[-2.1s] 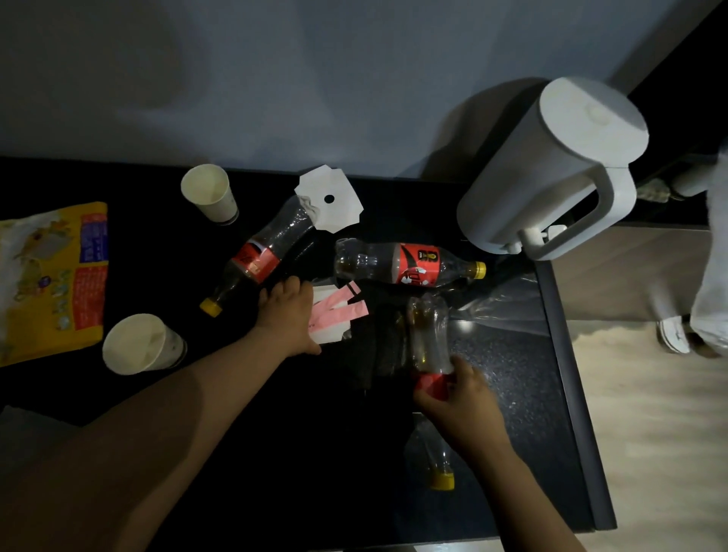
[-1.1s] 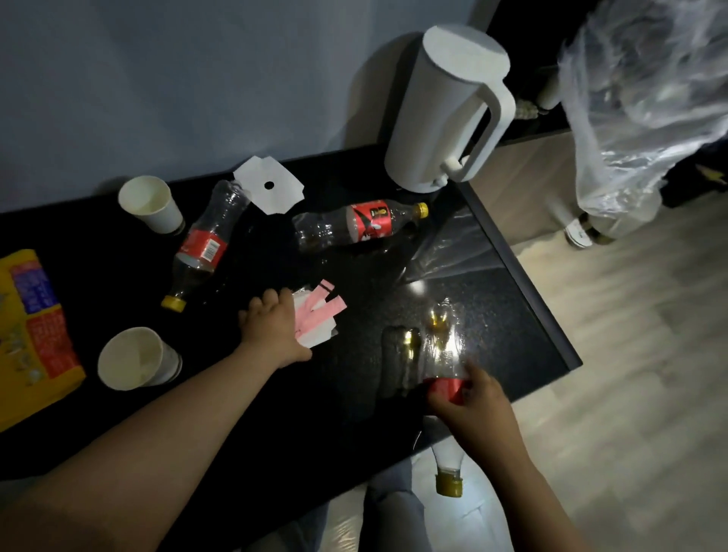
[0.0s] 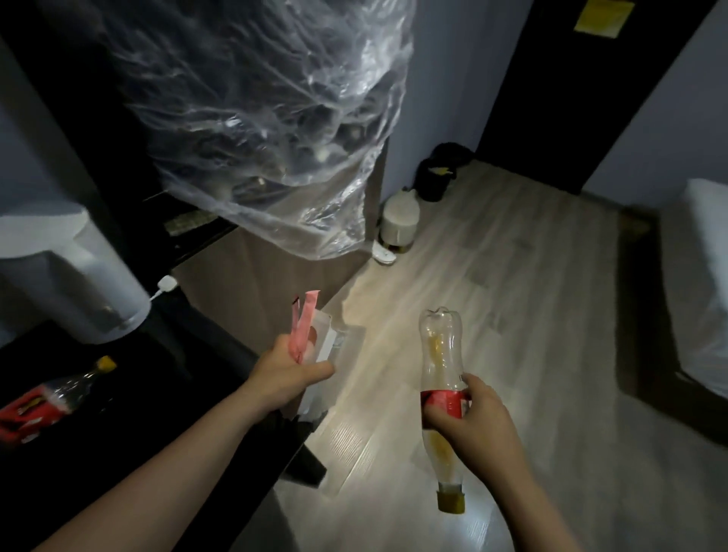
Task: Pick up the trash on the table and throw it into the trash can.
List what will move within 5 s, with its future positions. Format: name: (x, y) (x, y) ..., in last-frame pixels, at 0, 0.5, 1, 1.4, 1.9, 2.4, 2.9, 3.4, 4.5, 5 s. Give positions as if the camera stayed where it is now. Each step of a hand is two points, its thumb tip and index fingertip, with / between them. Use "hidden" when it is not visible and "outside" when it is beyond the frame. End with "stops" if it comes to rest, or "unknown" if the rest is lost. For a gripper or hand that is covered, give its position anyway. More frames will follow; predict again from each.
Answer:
clear cola bottle with red label and yellow cap: (444, 405) (574, 320) (592, 224) (611, 179) (610, 140) (575, 105) (558, 92) (553, 77) (501, 100) (476, 133)
pink and white packaging with clear wrapper: (320, 351) (470, 273) (516, 190) (549, 151) (557, 127) (532, 94) (520, 82) (514, 70) (466, 104) (450, 142)
left hand: (334, 366)/(314, 351) (488, 282)/(466, 276) (533, 191)/(515, 189) (568, 151)/(549, 150) (572, 124)/(556, 123) (541, 90)/(531, 92) (527, 80)/(518, 83) (522, 69)/(512, 70) (471, 106)/(460, 107) (455, 144)/(447, 147)
right hand: (425, 410)/(444, 396) (556, 318)/(578, 313) (577, 224)/(593, 217) (599, 179)/(610, 173) (602, 140)/(609, 135) (568, 104)/(575, 100) (554, 89)/(561, 86) (549, 74)/(555, 71) (499, 96)/(502, 100) (473, 130)/(476, 133)

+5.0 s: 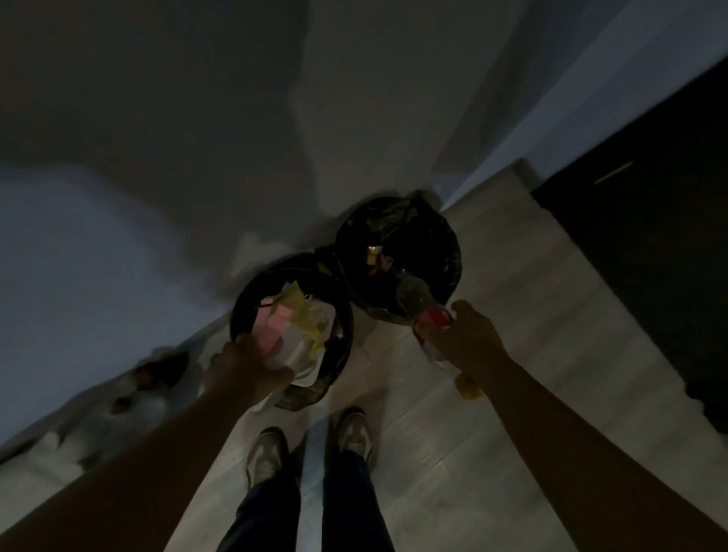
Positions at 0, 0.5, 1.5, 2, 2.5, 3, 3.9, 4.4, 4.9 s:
clear cola bottle with red label and yellow cap: (433, 328) (390, 282) hidden hidden hidden hidden hidden hidden hidden
pink and white packaging with clear wrapper: (284, 338) (293, 318) outside hidden hidden hidden hidden hidden hidden
left hand: (291, 371)/(271, 346) (299, 349)/(269, 306) outside unknown
right hand: (420, 318)/(445, 314) (392, 303)/(408, 290) outside/(111, 482) unknown

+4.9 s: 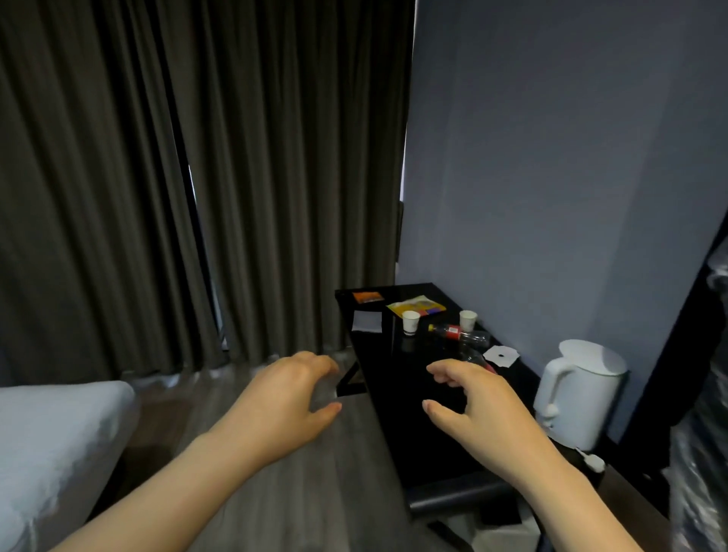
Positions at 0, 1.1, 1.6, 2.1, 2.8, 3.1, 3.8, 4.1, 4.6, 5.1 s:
left hand: (347, 399)/(345, 361) (318, 298)/(326, 288) (337, 285)/(339, 282) (343, 280)/(346, 278) (359, 291)/(365, 289) (372, 295)/(378, 293) (373, 314)/(379, 310) (371, 316)/(380, 311) (373, 306)/(371, 303) (370, 303)/(375, 297)
right hand: (422, 401)/(421, 361) (352, 311)/(363, 298) (365, 295)/(376, 287) (369, 291)/(379, 287) (386, 300)/(404, 297) (392, 304)/(414, 299) (399, 312)/(422, 309) (399, 309)/(419, 308) (398, 298)/(415, 299) (400, 299)/(423, 303)

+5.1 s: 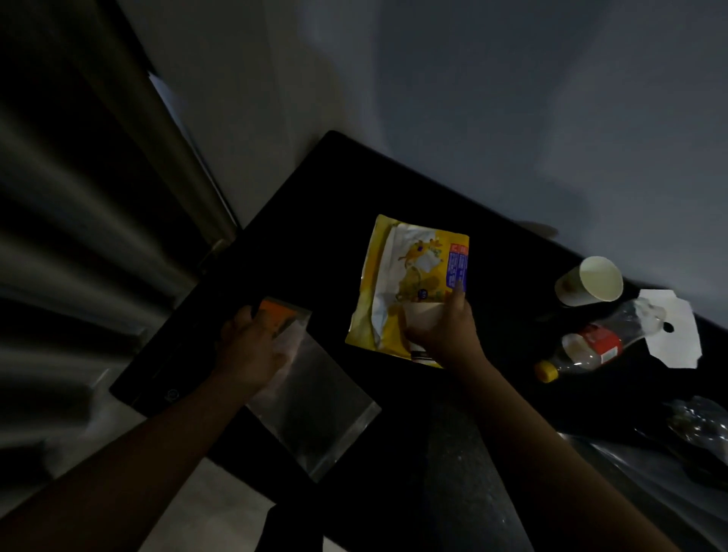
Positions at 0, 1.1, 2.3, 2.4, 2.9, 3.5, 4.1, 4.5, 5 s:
clear plastic zip bag: (312, 403) (373, 382) outside hidden hidden hidden hidden hidden hidden
orange snack packet: (274, 324) (344, 348) hidden hidden hidden hidden hidden hidden hidden
white paper cup: (422, 324) (515, 381) hidden hidden hidden hidden hidden hidden hidden
large yellow snack bag: (411, 288) (537, 314) hidden hidden hidden hidden hidden hidden hidden
left hand: (287, 357)/(270, 315) (377, 337)/(383, 278) unknown
right hand: (396, 321)/(450, 281) (482, 361)/(587, 331) unknown

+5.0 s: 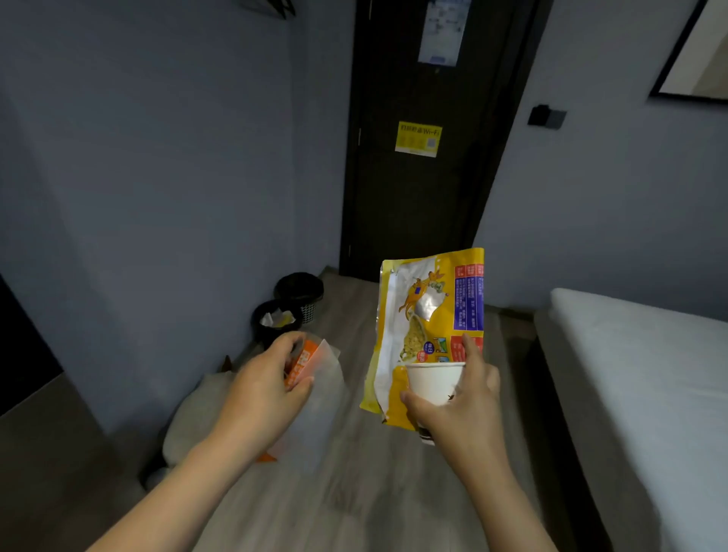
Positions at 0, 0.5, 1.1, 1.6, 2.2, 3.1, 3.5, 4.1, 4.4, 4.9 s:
clear plastic zip bag: (313, 412) (314, 313) (290, 261) (290, 234) (277, 243) (287, 285) (283, 300) hidden hidden hidden
orange snack packet: (296, 381) (298, 294) (280, 248) (282, 225) (267, 244) (279, 287) (273, 297) hidden hidden hidden
white paper cup: (433, 390) (384, 298) (342, 247) (334, 223) (313, 233) (315, 262) (309, 280) (285, 310) (287, 324) (282, 309)
large yellow snack bag: (425, 337) (376, 267) (335, 231) (327, 211) (308, 226) (310, 258) (303, 276) (279, 309) (278, 323) (279, 311)
left hand: (311, 377)/(309, 333) (305, 295)/(304, 269) (285, 248)/(283, 237) (285, 225)/(281, 220) (267, 236)/(264, 235) (274, 282)/(272, 284) (277, 300)/(269, 300) (263, 314)/(258, 315) (262, 321)/(258, 321) (264, 299)/(262, 300)
right hand: (404, 392)/(467, 329) (366, 303)/(401, 263) (330, 254)/(352, 225) (326, 227)/(340, 205) (306, 234)/(318, 221) (308, 263)/(315, 253) (303, 282)/(308, 272) (281, 310)/(284, 301) (280, 322)/(288, 315) (285, 296)/(285, 293)

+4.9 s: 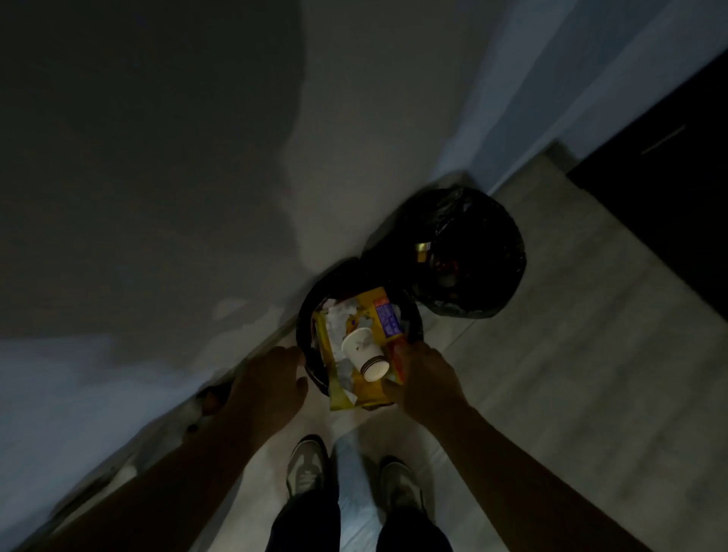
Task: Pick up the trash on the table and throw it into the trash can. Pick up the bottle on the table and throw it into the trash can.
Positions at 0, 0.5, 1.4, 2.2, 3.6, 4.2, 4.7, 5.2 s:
left hand: (306, 371)/(304, 350) outside unknown
right hand: (379, 377)/(392, 338) outside/(397, 537) unknown

